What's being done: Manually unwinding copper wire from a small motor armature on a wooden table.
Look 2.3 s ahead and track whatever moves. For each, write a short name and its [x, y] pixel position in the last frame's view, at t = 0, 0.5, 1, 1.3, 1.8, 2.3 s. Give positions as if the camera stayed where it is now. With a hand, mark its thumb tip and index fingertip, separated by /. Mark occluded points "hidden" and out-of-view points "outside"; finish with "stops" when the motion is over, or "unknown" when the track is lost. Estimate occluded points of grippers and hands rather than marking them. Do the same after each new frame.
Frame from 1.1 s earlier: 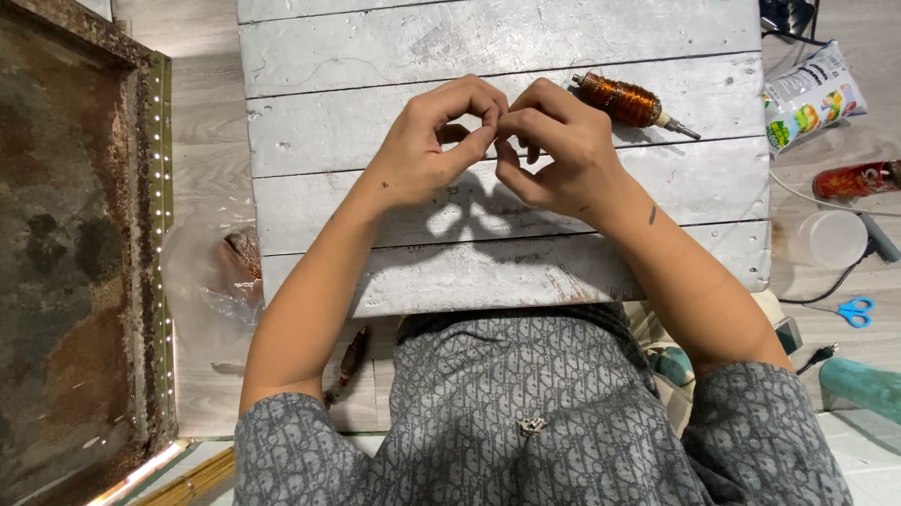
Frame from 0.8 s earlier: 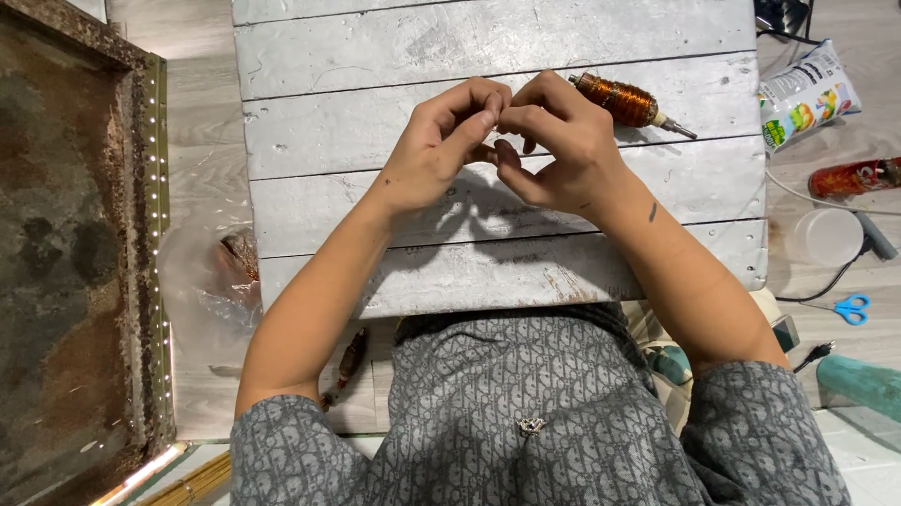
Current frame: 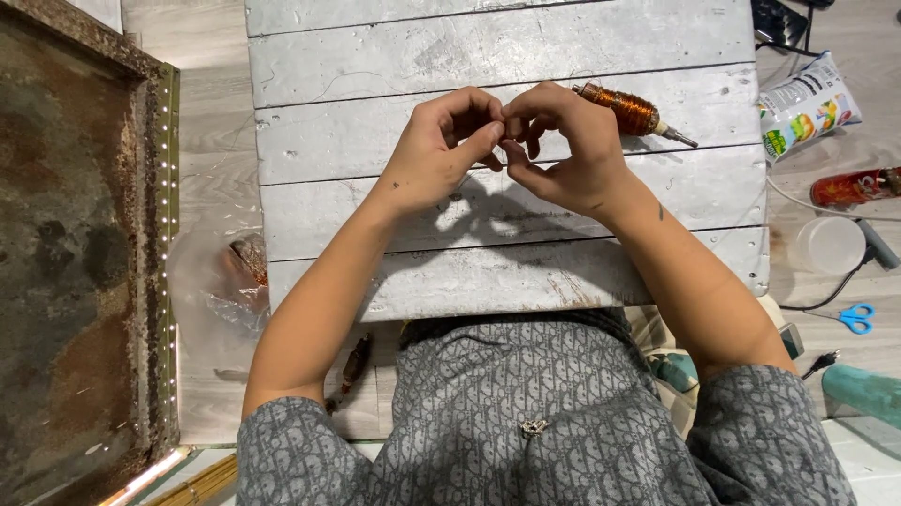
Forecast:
right hand: [506, 145]/[511, 108] [511, 143]/[531, 100] [507, 137]/[541, 68] [505, 132]/[535, 67] [505, 141]/[529, 78] [507, 138]/[526, 89]

